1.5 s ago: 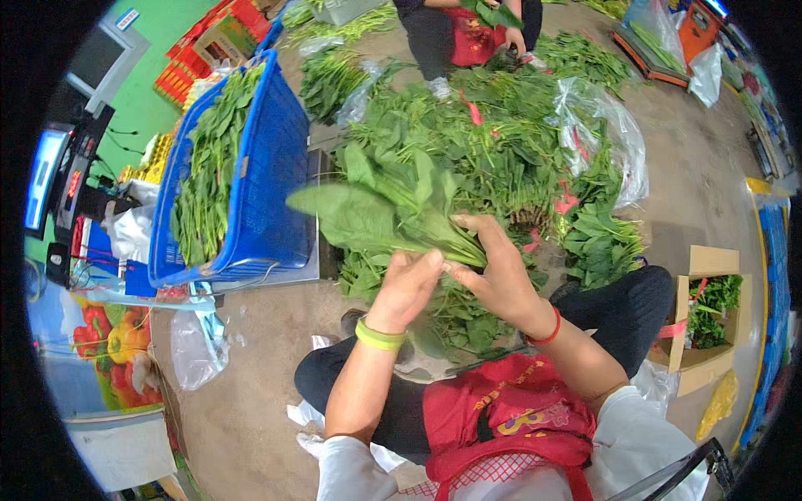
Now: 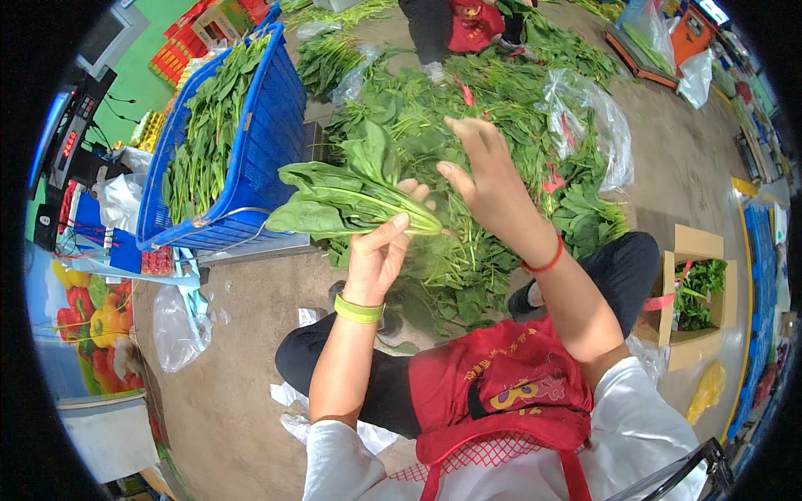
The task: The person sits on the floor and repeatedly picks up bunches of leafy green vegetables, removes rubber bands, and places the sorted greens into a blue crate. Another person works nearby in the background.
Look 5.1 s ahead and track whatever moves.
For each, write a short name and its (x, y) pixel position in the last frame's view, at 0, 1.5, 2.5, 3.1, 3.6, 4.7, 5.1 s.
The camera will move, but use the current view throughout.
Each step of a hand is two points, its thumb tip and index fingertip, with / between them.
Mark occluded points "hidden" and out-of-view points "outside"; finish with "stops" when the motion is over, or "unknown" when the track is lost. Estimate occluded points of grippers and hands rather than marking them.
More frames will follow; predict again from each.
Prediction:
bunch of leafy greens: (351, 194) (376, 174) (372, 185) (380, 180) (351, 202) (346, 187) (347, 187)
left hand: (404, 218)/(401, 182) (422, 202)/(418, 179) (430, 208)/(422, 190) (419, 225)/(414, 191) (390, 219)/(391, 194) (410, 194)/(401, 182) (410, 200)/(400, 186)
right hand: (447, 165)/(456, 132) (459, 196)/(454, 194) (449, 209)/(448, 194) (462, 200)/(461, 187) (517, 140)/(510, 135) (476, 176)/(466, 189) (434, 219)/(434, 200)

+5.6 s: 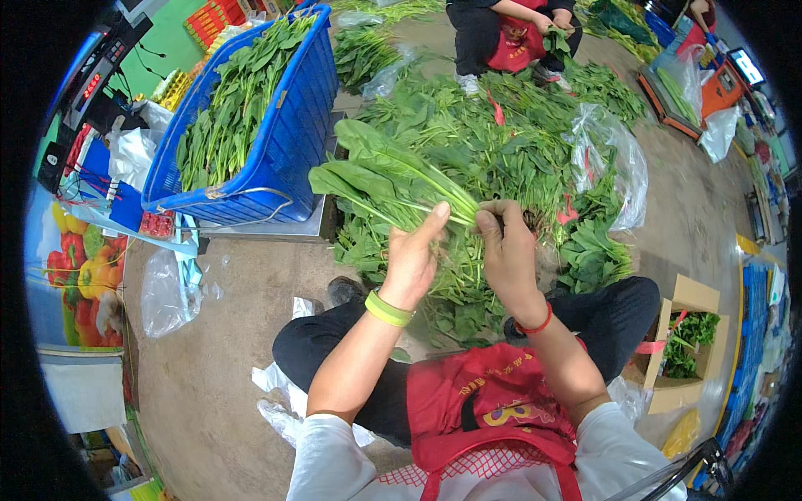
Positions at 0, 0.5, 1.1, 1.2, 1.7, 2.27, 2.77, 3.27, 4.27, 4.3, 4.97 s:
bunch of leafy greens: (388, 182) (388, 190) (380, 184) (364, 188) (403, 184) (378, 199) (340, 182) (293, 222) (238, 232) (237, 231) (366, 166)
left hand: (442, 209)/(435, 195) (434, 206)/(428, 200) (443, 212)/(434, 189) (427, 208)/(419, 192) (455, 221)/(444, 201) (428, 205)/(419, 192) (386, 206)/(385, 199) (333, 215)/(337, 206) (269, 227)/(273, 205) (266, 236)/(270, 206) (427, 187)/(415, 141)
right hand: (482, 215)/(489, 211) (500, 205)/(496, 206) (477, 211)/(476, 196) (488, 202)/(482, 194) (478, 219)/(478, 212) (490, 192)/(499, 188) (444, 230)/(442, 199) (447, 215)/(445, 191) (194, 129)/(207, 126) (199, 132)/(211, 124) (440, 209)/(444, 201)

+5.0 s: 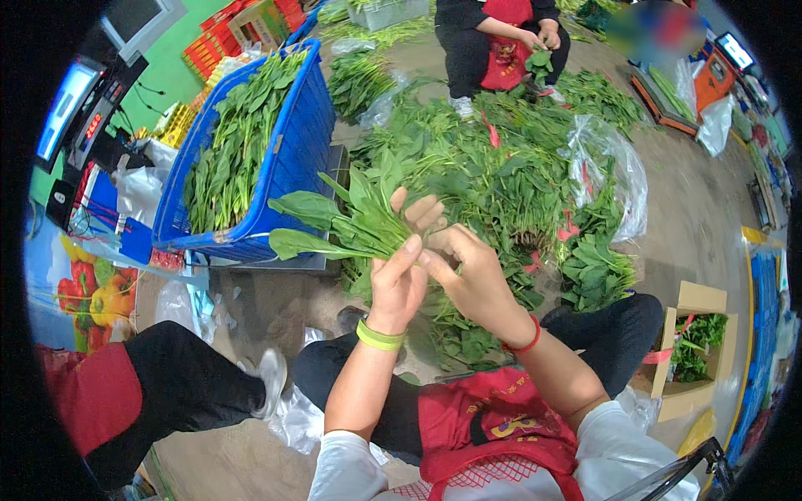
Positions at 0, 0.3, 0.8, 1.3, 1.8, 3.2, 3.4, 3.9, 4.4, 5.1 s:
bunch of leafy greens: (357, 219) (370, 215) (369, 208) (377, 212) (363, 229) (357, 246) (353, 269) (328, 253) (381, 231) (388, 225)
left hand: (413, 238)/(402, 190) (411, 210)/(407, 181) (413, 226)/(420, 180) (432, 219)/(422, 201) (413, 214)/(401, 198) (414, 261)/(403, 239) (407, 267)/(404, 255) (368, 252)/(367, 222) (425, 269)/(430, 205) (435, 242)/(436, 207)
right hand: (429, 255)/(433, 246) (475, 217)/(477, 212) (434, 234)/(433, 226) (451, 228)/(452, 221) (457, 202)/(469, 184) (456, 208)/(440, 198) (373, 193)/(363, 191) (328, 166)/(337, 140) (452, 276)/(448, 263) (457, 293)/(449, 298)

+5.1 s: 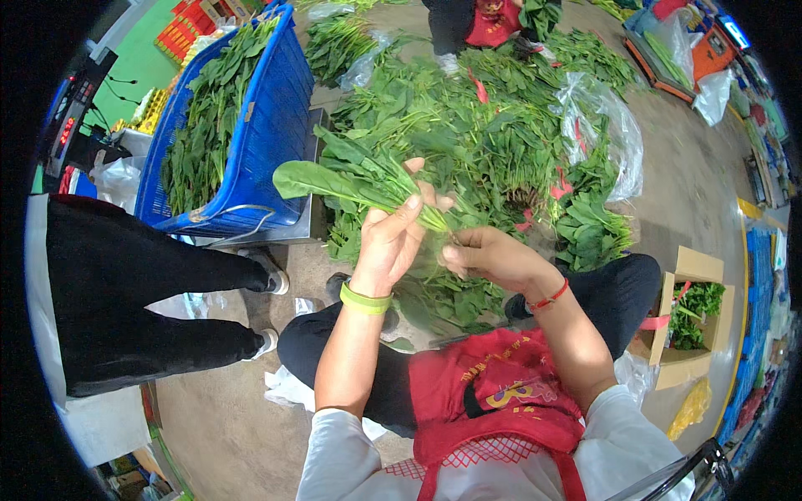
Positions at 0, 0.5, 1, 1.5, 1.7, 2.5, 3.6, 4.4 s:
bunch of leafy greens: (366, 184) (373, 170) (380, 169) (366, 208) (367, 202) (384, 125) hidden hidden
left hand: (418, 199)/(419, 162) (419, 215)/(411, 173) (426, 208)/(412, 184) (408, 202)/(396, 189) (412, 206)/(396, 190) (418, 264)/(384, 223) (420, 271)/(420, 262) (463, 272)/(471, 232)
right hand: (446, 255)/(437, 261) (432, 242)/(440, 211) (442, 234)/(441, 219) (470, 189)/(474, 188) (465, 182)/(475, 165) (416, 201)/(409, 187) (268, 209)/(263, 190) (545, 205)/(553, 204)

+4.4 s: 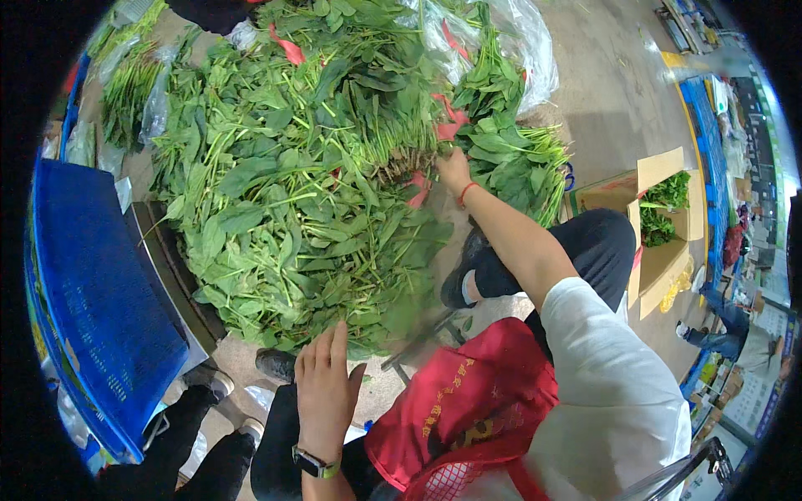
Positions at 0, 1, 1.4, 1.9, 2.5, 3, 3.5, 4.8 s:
bunch of leafy greens: (424, 119) (414, 110) (410, 100) (412, 93) (429, 70) (203, 400) (203, 458) (206, 459)
left hand: (361, 370)/(341, 327) (357, 363)/(336, 319) (355, 363)/(333, 319) (358, 366)/(334, 321) (371, 371)/(344, 330) (280, 403)/(254, 343) (252, 452)/(217, 419) (224, 439)/(204, 416)
right hand: (435, 159)/(445, 150) (407, 139)/(415, 132) (418, 129)/(437, 130) (416, 108)/(418, 113) (444, 101)/(449, 95) (307, 427)/(285, 374) (291, 462)/(288, 443) (248, 436)/(240, 402)

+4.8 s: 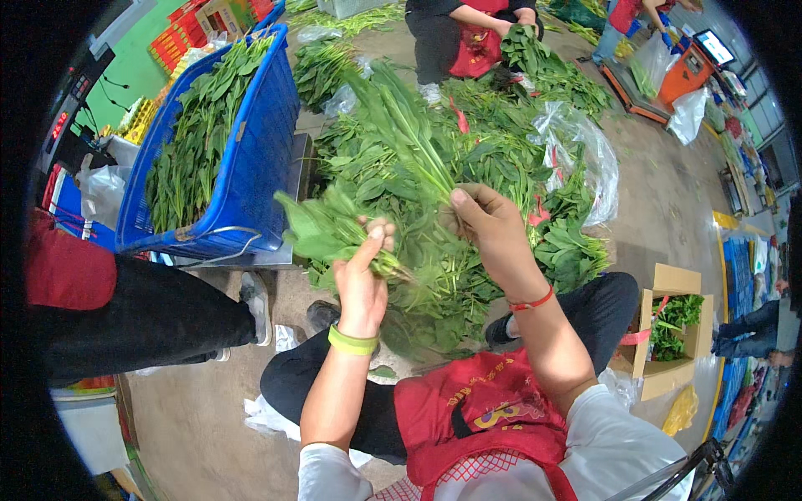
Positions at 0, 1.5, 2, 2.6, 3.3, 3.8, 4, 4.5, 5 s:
bunch of leafy greens: (345, 232) (328, 212) (331, 209) (333, 212) (326, 221) (304, 227) (299, 227) (304, 226) (328, 206)
left hand: (377, 231)/(366, 217) (377, 246)/(382, 217) (392, 245)/(381, 207) (393, 238)/(380, 210) (373, 221)/(359, 208) (354, 229)/(337, 200) (345, 230)/(330, 204) (353, 234)/(336, 207) (371, 228)/(359, 213)
right hand: (457, 195)/(447, 195) (420, 260)/(426, 252) (415, 263)/(416, 248) (424, 242)/(427, 236) (430, 201)/(447, 174) (432, 228)/(425, 215) (438, 226)/(429, 214) (429, 233)/(416, 223) (412, 249)/(399, 248)

